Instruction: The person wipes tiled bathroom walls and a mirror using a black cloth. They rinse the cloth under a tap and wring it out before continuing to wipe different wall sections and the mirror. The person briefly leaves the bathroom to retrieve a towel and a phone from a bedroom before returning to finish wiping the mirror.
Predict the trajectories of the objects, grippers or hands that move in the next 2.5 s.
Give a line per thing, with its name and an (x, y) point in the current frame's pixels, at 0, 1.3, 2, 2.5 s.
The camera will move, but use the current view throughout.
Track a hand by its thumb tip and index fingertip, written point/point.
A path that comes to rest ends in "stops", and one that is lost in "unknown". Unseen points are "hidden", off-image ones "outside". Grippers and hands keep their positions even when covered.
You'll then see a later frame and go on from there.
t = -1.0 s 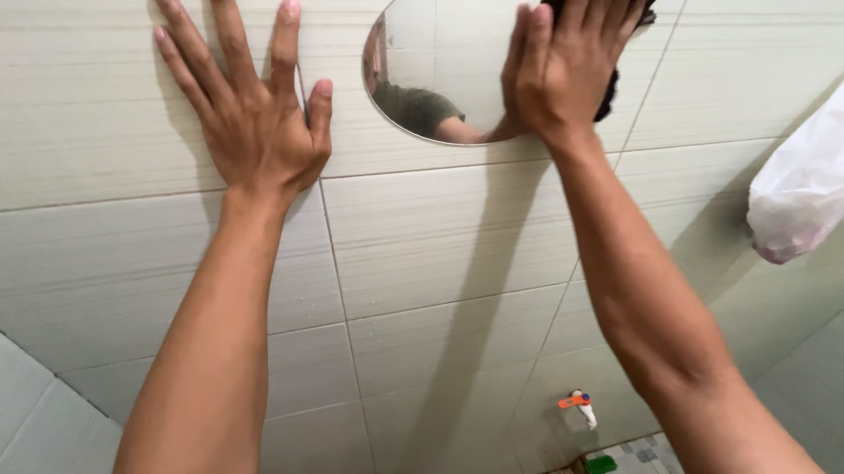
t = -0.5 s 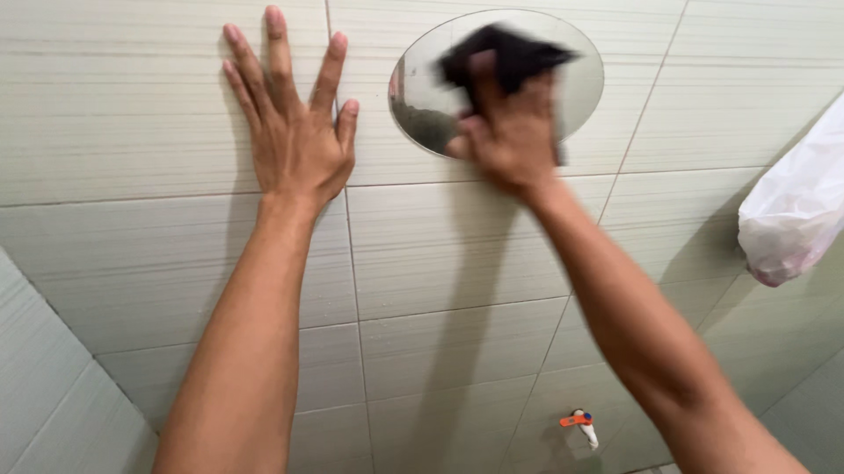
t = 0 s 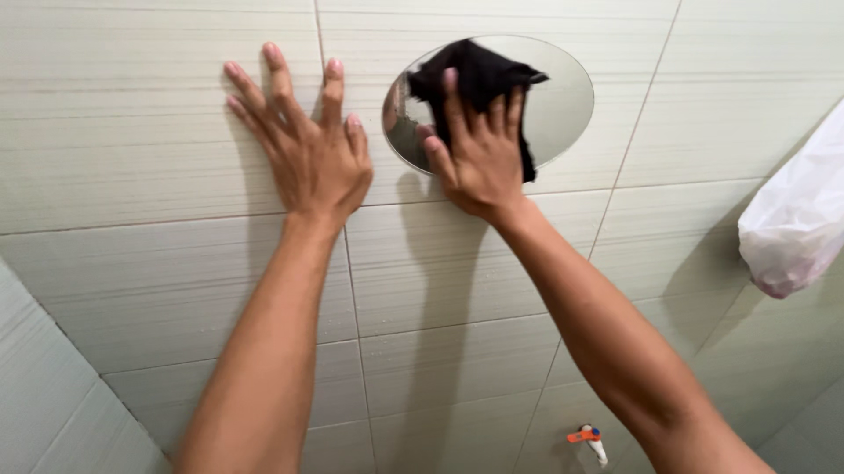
black cloth: (477, 87) (546, 65) (549, 9) (460, 84)
left hand: (351, 113)/(335, 60) (407, 136)/(396, 77) (409, 136)/(401, 77) (403, 139)/(391, 91)
right hand: (436, 134)/(464, 73) (499, 96)/(522, 40) (503, 51)/outside (443, 134)/(442, 78)

